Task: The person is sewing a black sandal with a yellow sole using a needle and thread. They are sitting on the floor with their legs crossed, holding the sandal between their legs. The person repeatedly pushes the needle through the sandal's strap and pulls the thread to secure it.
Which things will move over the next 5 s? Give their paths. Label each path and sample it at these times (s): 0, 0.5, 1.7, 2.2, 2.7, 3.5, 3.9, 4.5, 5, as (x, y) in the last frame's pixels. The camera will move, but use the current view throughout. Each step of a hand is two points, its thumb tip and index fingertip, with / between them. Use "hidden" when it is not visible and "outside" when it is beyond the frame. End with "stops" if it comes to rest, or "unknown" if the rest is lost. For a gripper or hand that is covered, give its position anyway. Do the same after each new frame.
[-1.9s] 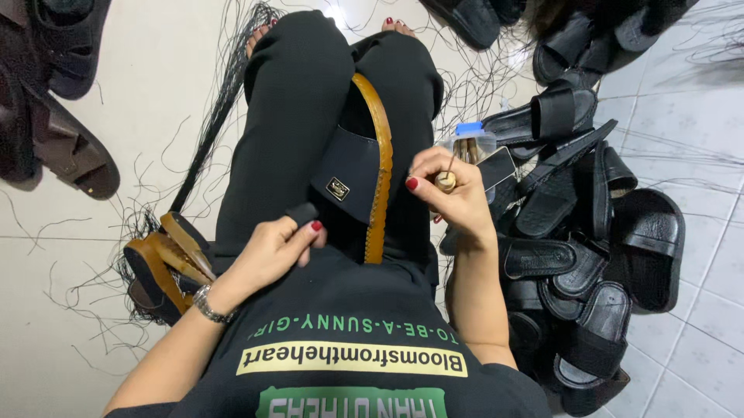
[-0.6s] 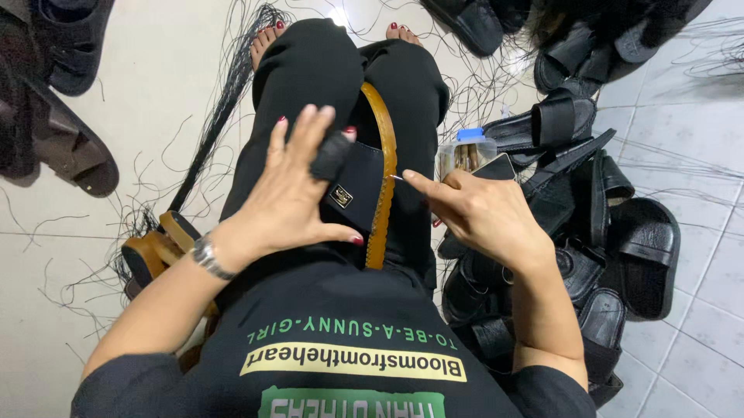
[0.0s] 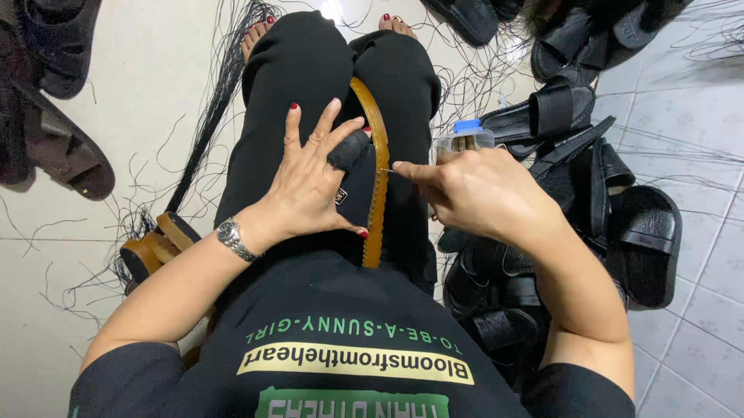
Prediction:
wooden-handled sewing awl: (418, 178) (404, 173) (435, 187) (418, 172) (432, 198) (479, 182) (714, 166) (430, 191) (448, 175)
black sewing thread: hidden hidden (319, 222) (329, 212) (363, 199) (423, 177) (411, 169) (326, 222) hidden
left hand: (366, 238)/(332, 189) (373, 230)/(357, 150) (309, 248)/(314, 236) (328, 225)/(327, 228) (327, 219)/(323, 204) (264, 204)/(255, 189) (103, 229)/(98, 218) (312, 252)/(319, 233) (306, 245)/(318, 210)
right hand: (428, 191)/(396, 161) (408, 187)/(388, 173) (329, 243)/(322, 231) (405, 173)/(399, 163) (440, 210)/(414, 189) (448, 191)/(440, 184) (706, 129)/(699, 126) (398, 175)/(400, 179) (416, 171)/(421, 177)

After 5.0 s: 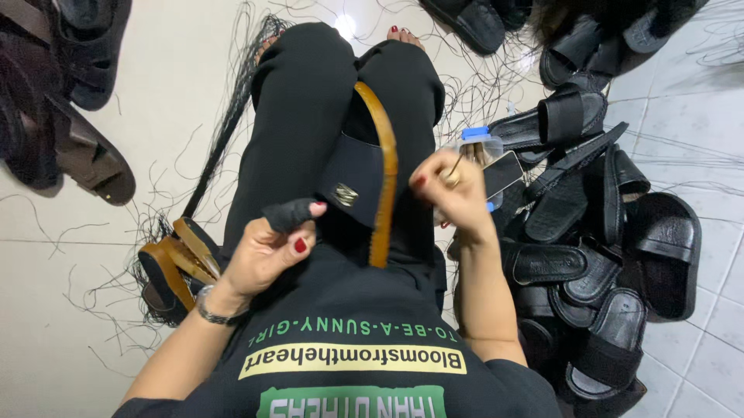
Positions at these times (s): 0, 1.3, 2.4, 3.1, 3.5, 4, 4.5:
black sandal with yellow sole: (364, 176) (364, 176) (364, 176) (382, 194) (384, 197) (381, 196) (379, 188)
wooden-handled sewing awl: (451, 175) (499, 169) (445, 193) (443, 209) (442, 213) (427, 211) (407, 216)
left hand: (311, 242)/(323, 208) (337, 229)/(308, 201) (27, 53)/(42, 52) (396, 142)/(366, 118) (404, 130)/(368, 127) (403, 140)/(369, 121) (371, 175)/(333, 151)
right hand: (420, 172)/(425, 178) (467, 165)/(471, 144) (450, 212)/(430, 177) (456, 236)/(421, 192) (448, 246)/(425, 194) (420, 223)/(422, 190) (399, 227)/(406, 205)

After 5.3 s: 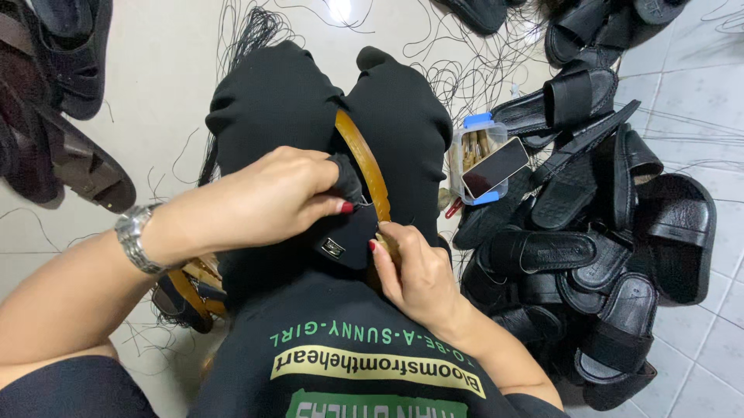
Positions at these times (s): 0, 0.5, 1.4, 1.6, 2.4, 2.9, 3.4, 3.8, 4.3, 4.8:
black sandal with yellow sole: (356, 215) (356, 213) (355, 210) (355, 210) (355, 210) (355, 210) (355, 200) (334, 179) (345, 176) (349, 187)
wooden-handled sewing awl: (385, 243) (385, 242) (464, 261) (466, 232) (668, 255) (438, 231) (389, 174) (371, 181) (479, 195) (420, 222)
black sewing thread: hidden (355, 194) (398, 236) (413, 214) (413, 222) (388, 221) hidden hidden hidden hidden
left hand: (344, 204)/(301, 205) (344, 181)/(285, 185) (329, 178)/(344, 157) (335, 192)/(347, 173) (270, 160)/(268, 149) (338, 161)/(360, 170) (329, 266)/(296, 278) (330, 224)/(336, 226) (104, 126)/(64, 128) (355, 165)/(335, 125)
right hand: (379, 248)/(387, 226) (377, 246)/(381, 223) (437, 265)/(433, 242) (452, 213)/(445, 212) (645, 215)/(631, 215) (394, 218)/(398, 225) (377, 162)/(373, 108) (359, 161)/(354, 117) (466, 208)/(472, 167) (414, 232)/(393, 205)

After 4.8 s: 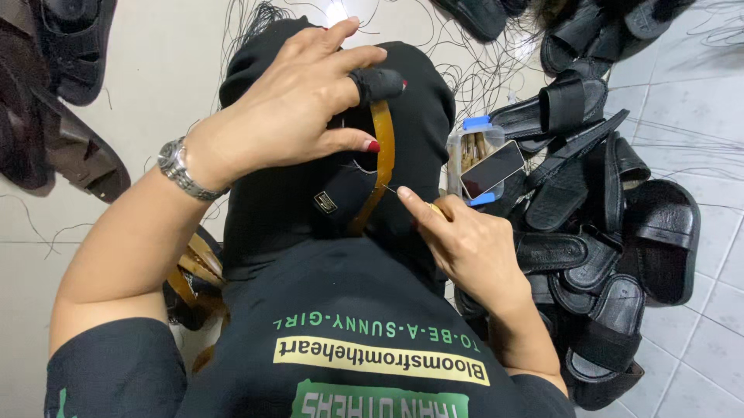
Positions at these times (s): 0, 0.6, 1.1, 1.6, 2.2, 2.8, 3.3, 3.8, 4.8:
black sandal with yellow sole: (360, 174) (366, 171) (372, 168) (379, 161) (390, 140) stops
wooden-handled sewing awl: (430, 209) (424, 212) (429, 209) (400, 200) (399, 227) (421, 240) (436, 222) (444, 205) (555, 208)
black sewing thread: hidden (350, 164) (350, 164) hidden hidden hidden (390, 201) (384, 188) (411, 178)
left hand: (369, 149)/(351, 110) (384, 148)/(371, 89) (393, 153)/(365, 89) (399, 158)/(376, 89) (367, 177)/(339, 181) (368, 189)/(339, 193) (350, 140)/(358, 118) (359, 153)/(359, 146) (297, 156)/(304, 122)
right hand: (423, 220)/(404, 191) (419, 227)/(406, 186) (423, 222)/(410, 185) (398, 212)/(403, 187) (391, 237)/(398, 209) (417, 256)/(417, 215) (394, 226)/(406, 200) (408, 216)/(410, 210) (548, 185)/(555, 162)

